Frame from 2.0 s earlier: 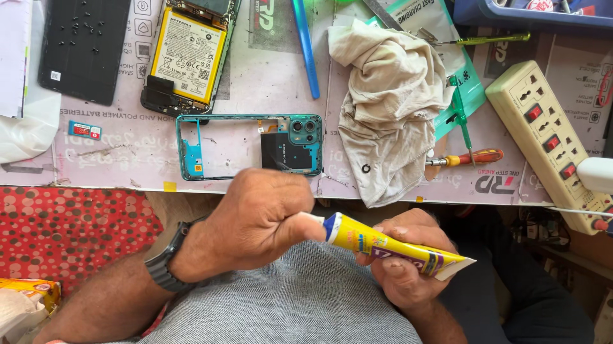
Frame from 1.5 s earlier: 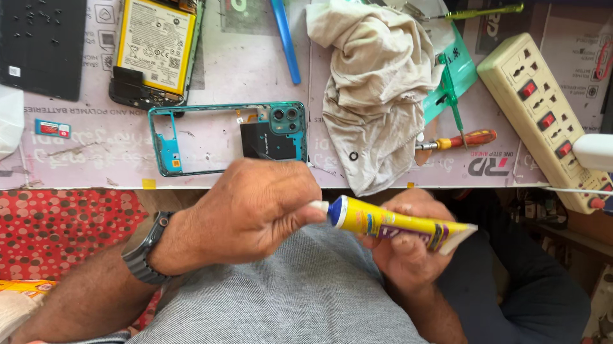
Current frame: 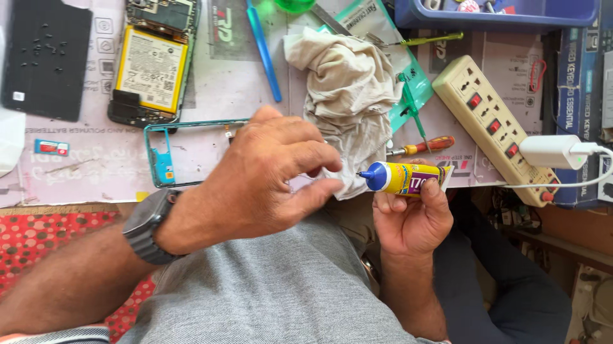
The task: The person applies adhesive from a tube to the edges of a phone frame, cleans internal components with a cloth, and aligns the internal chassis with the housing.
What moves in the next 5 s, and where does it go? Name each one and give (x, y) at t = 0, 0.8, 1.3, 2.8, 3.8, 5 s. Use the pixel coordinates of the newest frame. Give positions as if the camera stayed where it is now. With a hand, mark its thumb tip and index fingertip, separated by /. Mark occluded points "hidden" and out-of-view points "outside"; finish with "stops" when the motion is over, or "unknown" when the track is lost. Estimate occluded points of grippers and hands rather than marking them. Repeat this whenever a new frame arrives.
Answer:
yellow adhesive tube with blue nozzle: (407, 179) (350, 235) (278, 220) (194, 216) (213, 205) (244, 208)
left hand: (337, 186)/(331, 174) (300, 231)/(304, 215) (226, 203)/(235, 202) (132, 204)/(134, 209) (160, 213)/(140, 212) (194, 215)/(181, 209)
right hand: (436, 184)/(418, 166) (377, 267)/(322, 208) (272, 252)/(264, 180) (213, 239)/(171, 184) (227, 218)/(189, 174) (268, 221)/(243, 187)

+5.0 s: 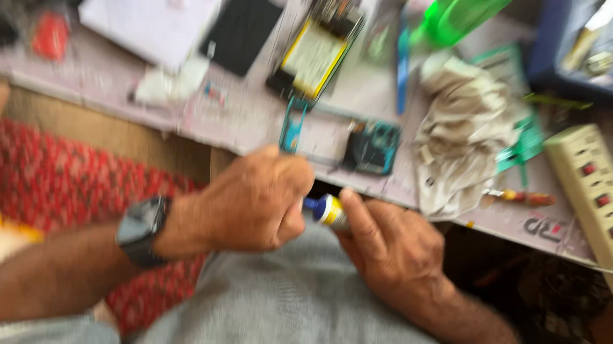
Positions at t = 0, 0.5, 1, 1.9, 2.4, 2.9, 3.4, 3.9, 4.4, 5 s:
yellow adhesive tube with blue nozzle: (332, 211) (348, 222) (338, 222) (486, 224) (471, 227) (475, 210) (516, 220) (505, 219) (497, 217) (456, 220)
teal phone frame: (340, 137) (340, 137) (340, 137) (340, 137) (340, 137) (329, 163) (332, 188) (328, 181) (329, 181) (327, 217)
left hand: (292, 203)/(289, 195) (285, 229)/(274, 225) (306, 211)/(299, 203) (339, 193)/(344, 184) (345, 204)/(351, 180) (337, 191)/(356, 145) (338, 230)/(349, 171) (334, 223)/(357, 165) (335, 224)/(362, 167) (333, 218)/(349, 217)
right hand: (340, 230)/(348, 193) (337, 233)/(356, 194) (326, 237)/(340, 194) (506, 255)/(484, 194) (461, 256)/(488, 219) (479, 217)/(530, 222) (533, 245)/(555, 227) (523, 241)/(541, 228) (515, 240)/(529, 220) (492, 235)/(485, 220)

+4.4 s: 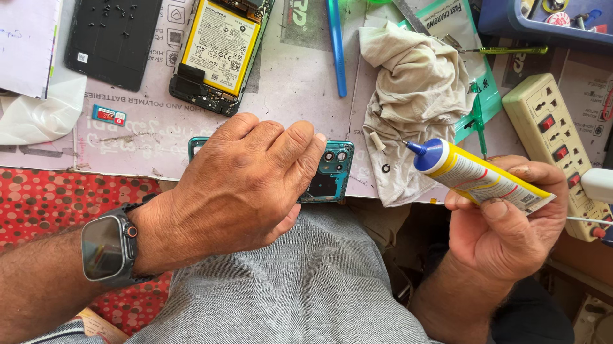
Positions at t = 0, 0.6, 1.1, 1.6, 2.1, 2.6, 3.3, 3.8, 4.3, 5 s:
yellow adhesive tube with blue nozzle: (478, 178) (433, 186) (438, 189) (393, 202) (405, 192) (430, 162) (405, 156) (402, 158) (398, 158) (395, 160)
teal phone frame: (271, 170) (277, 218) (271, 225) (270, 232) (247, 231) (259, 209) (251, 213) (246, 218) stops
left hand: (292, 211)/(316, 140) (286, 209)/(307, 203) (286, 210)/(298, 223) (281, 211)/(317, 215) (257, 215)/(333, 181) (277, 156)/(335, 148) (280, 147)/(328, 158) (280, 144)/(328, 163) (282, 145)/(330, 165) (284, 145)/(329, 170)
right hand: (499, 204)/(515, 179) (474, 203)/(465, 184) (475, 203)/(465, 181) (423, 211)/(417, 184) (434, 211)/(427, 172) (456, 176)/(452, 145) (429, 158)/(425, 138) (425, 159)/(420, 141) (421, 159)/(414, 141) (416, 161)/(412, 142)

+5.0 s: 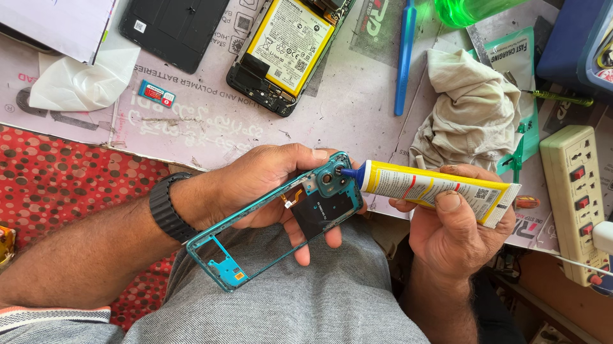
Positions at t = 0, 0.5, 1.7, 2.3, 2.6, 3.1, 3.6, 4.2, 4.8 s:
yellow adhesive tube with blue nozzle: (431, 188) (434, 190) (440, 198) (437, 207) (439, 211) (446, 224) (444, 225) (442, 227) (441, 234)
right hand: (454, 195)/(452, 175) (451, 200)/(457, 183) (450, 205)/(459, 186) (443, 216)/(478, 200) (445, 221)/(486, 207) (449, 231)/(474, 209) (445, 230)/(468, 212) (438, 227)/(468, 213) (433, 231)/(460, 215)

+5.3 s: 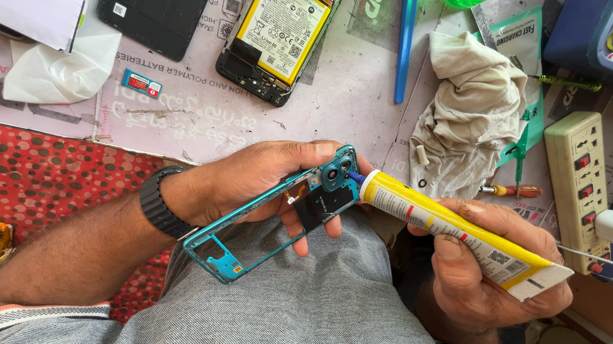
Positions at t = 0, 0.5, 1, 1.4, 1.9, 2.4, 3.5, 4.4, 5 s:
yellow adhesive tube with blue nozzle: (454, 230) (460, 224) (459, 226) (456, 227) (459, 221) (460, 221) (464, 229) (467, 234) (470, 229)
right hand: (449, 229)/(491, 213) (455, 223)/(507, 217) (454, 224)/(514, 218) (449, 229)/(525, 230) (450, 224)/(516, 219) (456, 220)/(491, 207) (460, 229)/(492, 209) (463, 234)/(533, 238) (467, 228)/(511, 216)

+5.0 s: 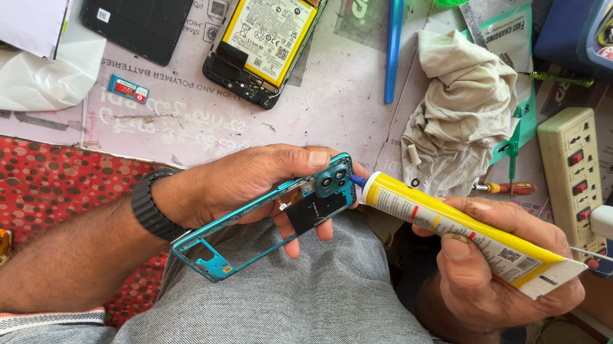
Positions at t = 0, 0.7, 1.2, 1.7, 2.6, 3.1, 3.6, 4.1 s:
yellow adhesive tube with blue nozzle: (464, 229) (457, 225) (473, 235) (492, 228) (443, 204) (439, 208) (441, 210) (443, 212)
left hand: (323, 152)/(361, 184) (321, 149)/(353, 187) (319, 148)/(360, 178) (315, 141)/(360, 172) stops
right hand: (460, 229)/(505, 216) (449, 229)/(490, 205) (479, 238)/(506, 216) (501, 231)/(517, 209) (445, 209)/(475, 186) (440, 211)/(470, 192) (438, 212)/(469, 192) (442, 213)/(474, 197)

